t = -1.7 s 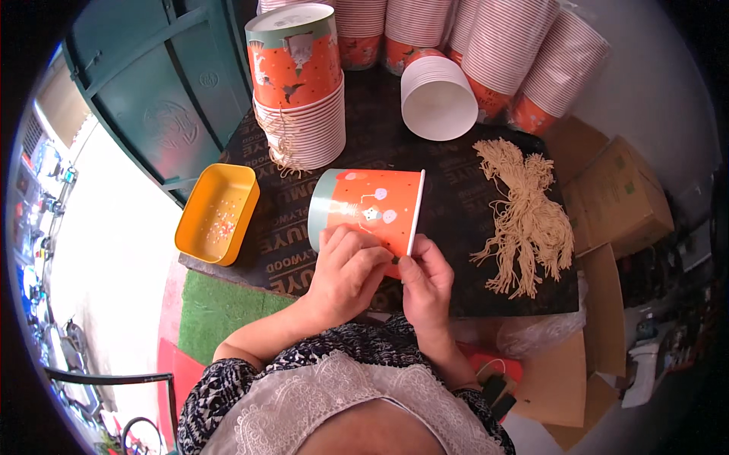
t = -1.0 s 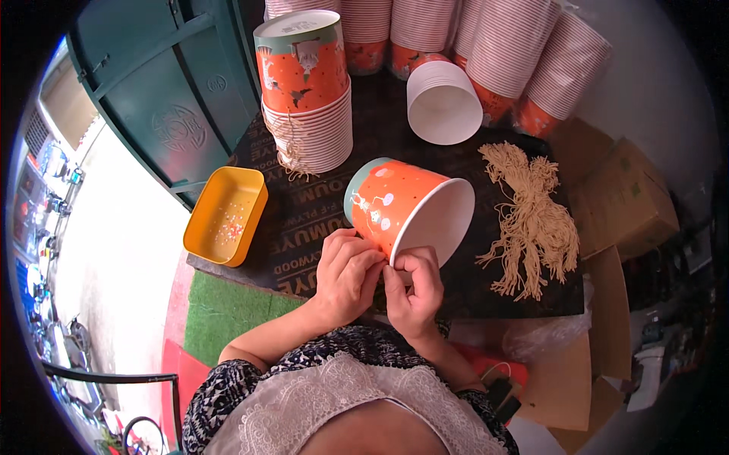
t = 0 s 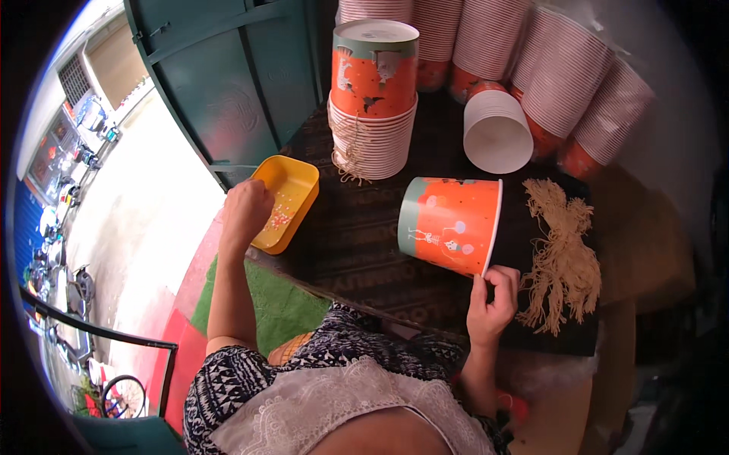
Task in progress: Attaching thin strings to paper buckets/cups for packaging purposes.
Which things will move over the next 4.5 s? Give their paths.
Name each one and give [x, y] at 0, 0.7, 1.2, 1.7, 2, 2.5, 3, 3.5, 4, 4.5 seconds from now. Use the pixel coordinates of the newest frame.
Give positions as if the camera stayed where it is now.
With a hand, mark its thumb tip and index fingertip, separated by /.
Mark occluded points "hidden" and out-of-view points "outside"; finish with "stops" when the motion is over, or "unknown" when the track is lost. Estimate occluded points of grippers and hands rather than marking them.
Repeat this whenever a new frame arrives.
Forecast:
orange printed paper bucket: [451, 224] [427, 236] [436, 247] [426, 236] [427, 237] [424, 233] [469, 221] [450, 211] stops
left hand: [266, 191]/[261, 196] [417, 285]/[440, 191] [420, 302]/[451, 230] [433, 275]/[439, 267] [436, 275]/[442, 265] [430, 274]/[435, 270] [254, 196]/[248, 200] [272, 184]/[275, 175] [351, 236]/[356, 234] [362, 252]/[365, 248]
right hand: [480, 274]/[485, 276] [477, 281]/[474, 270] [479, 263]/[467, 255] [452, 273]/[449, 263] [441, 279]/[441, 269] [430, 283]/[436, 279] [465, 261]/[468, 252] [521, 261]/[527, 253] [546, 229]/[542, 226] [530, 234]/[533, 226]

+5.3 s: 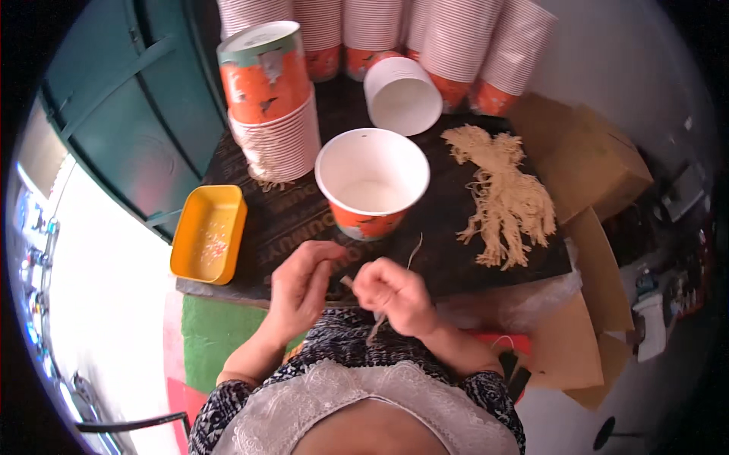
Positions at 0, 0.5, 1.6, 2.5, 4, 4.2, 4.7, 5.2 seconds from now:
orange printed paper bucket: [371, 183] [371, 183] [371, 183] [371, 183] [357, 199] [355, 197] [344, 195] [346, 193]
thin beige string: [391, 293] [339, 279] [382, 293] [385, 280] [384, 278] [386, 276] [388, 276] [426, 269]
left hand: [326, 265]/[338, 256] [336, 262]/[328, 280] [373, 269]/[360, 286] [350, 227]/[354, 206] [373, 240]/[395, 222] [378, 243]/[378, 235] [391, 226]/[387, 228] [399, 226]/[393, 224]
right hand: [364, 287]/[364, 295] [344, 279]/[347, 284] [385, 270]/[384, 276] [392, 251]/[397, 260] [390, 247]/[395, 252] [391, 244]/[393, 248] [384, 230]/[380, 239] [409, 209]/[403, 217]

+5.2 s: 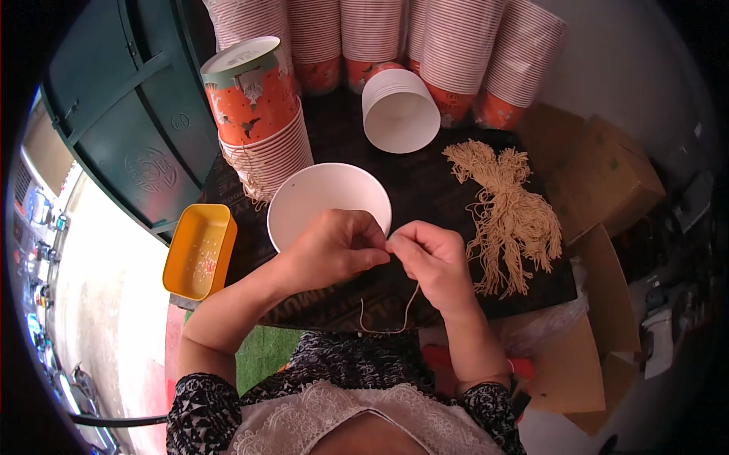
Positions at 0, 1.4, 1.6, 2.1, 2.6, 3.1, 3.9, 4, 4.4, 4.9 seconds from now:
thin beige string: [410, 303] [390, 295] [384, 296] [393, 296] [395, 296] [395, 295] [387, 296] stops
left hand: [383, 256]/[377, 252] [379, 245]/[371, 241] [378, 245]/[373, 242] [378, 249]/[376, 240] [375, 249]/[366, 244] [379, 251]/[367, 242] [363, 234]/[360, 230] [367, 243]/[363, 238] [365, 252]/[363, 246] [369, 243]/[368, 238]
right hand: [393, 238]/[388, 246] [393, 245]/[398, 241] [389, 254]/[391, 252] [392, 238]/[391, 228] [394, 234]/[386, 223] [387, 244]/[384, 240] [391, 248]/[394, 247] [393, 242]/[394, 243] [383, 240]/[385, 240] [381, 251]/[380, 251]

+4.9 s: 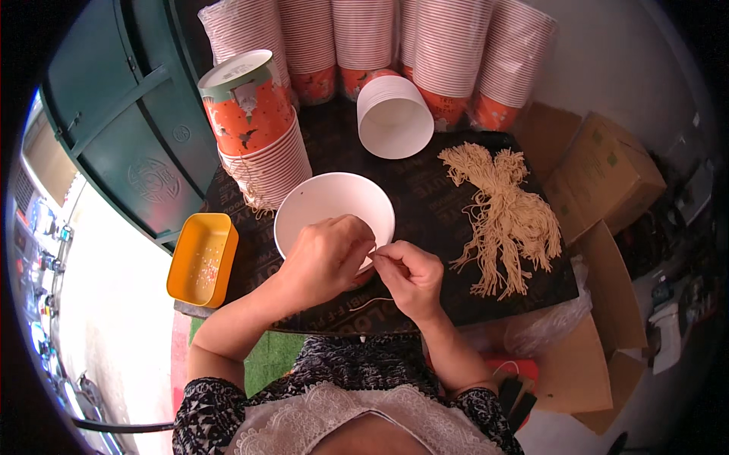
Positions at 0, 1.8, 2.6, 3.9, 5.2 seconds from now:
orange printed paper bucket: [334, 227] [351, 243] [315, 233] stops
thin beige string: [384, 299] [442, 217] [392, 234] [375, 228] [369, 224]
left hand: [364, 247]/[363, 242] [282, 237]/[306, 220] [362, 298]/[359, 277] [312, 287]/[312, 294] [332, 263]/[349, 241]
right hand: [376, 255]/[375, 254] [455, 196]/[447, 196] [441, 239]/[429, 244] [372, 287]/[379, 289] [356, 268]/[364, 269]

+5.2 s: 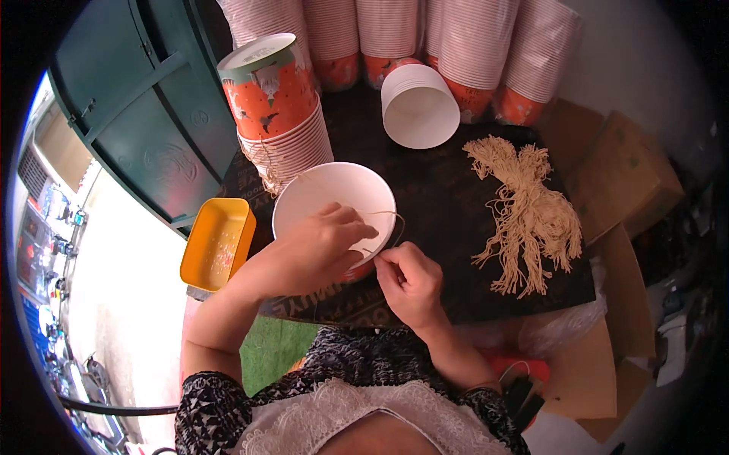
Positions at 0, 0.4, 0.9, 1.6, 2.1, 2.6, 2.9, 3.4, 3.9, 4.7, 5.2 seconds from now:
orange printed paper bucket: [334, 218] [331, 219] [336, 220] [342, 219] [346, 215] [347, 210] [341, 211] [343, 207] stops
thin beige string: [394, 214] [395, 213] [397, 211] [398, 199] [401, 204] [404, 192] [398, 193] [394, 193] [399, 197] [381, 200] [376, 206]
left hand: [354, 253]/[373, 231] [359, 256]/[353, 254] [380, 250]/[373, 256] [385, 240]/[381, 244] [392, 239]/[388, 242] [388, 239]/[383, 235] [391, 233]/[382, 229] [387, 232]/[376, 226] [381, 228]/[374, 228] [371, 237]/[366, 231] [374, 242]/[369, 235]
right hand: [378, 259]/[386, 260] [380, 261]/[386, 256] [399, 255]/[399, 243] [413, 236]/[407, 225] [404, 235]/[405, 225] [403, 226]/[402, 219] [400, 225]/[398, 218] [398, 224]/[389, 207] [400, 239]/[403, 235] [394, 228]/[396, 227] [386, 236]/[386, 230]

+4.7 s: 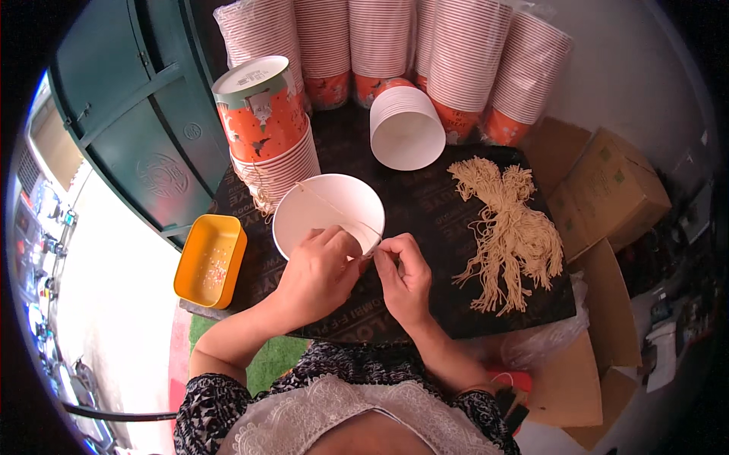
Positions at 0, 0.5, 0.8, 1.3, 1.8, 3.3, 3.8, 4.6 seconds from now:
orange printed paper bucket: [329, 227] [329, 229] [334, 228] [333, 227] [337, 228] [149, 182] [170, 90] [241, 76]
thin beige string: [364, 226] [360, 231] [362, 237] [359, 227] [382, 218] hidden [198, 161] hidden
left hand: [356, 261]/[350, 255] [358, 265]/[354, 260] [355, 257]/[351, 252] [361, 265]/[361, 260] [345, 274]/[345, 276] [110, 230]/[109, 227] [126, 94]/[128, 91] [222, 47]/[227, 44]
right hand: [377, 252]/[378, 251] [369, 259]/[370, 254] [368, 263]/[369, 259] [371, 257]/[373, 259] [397, 239]/[401, 244] [408, 277]/[404, 257] [441, 281]/[432, 280] [441, 282]/[431, 281]

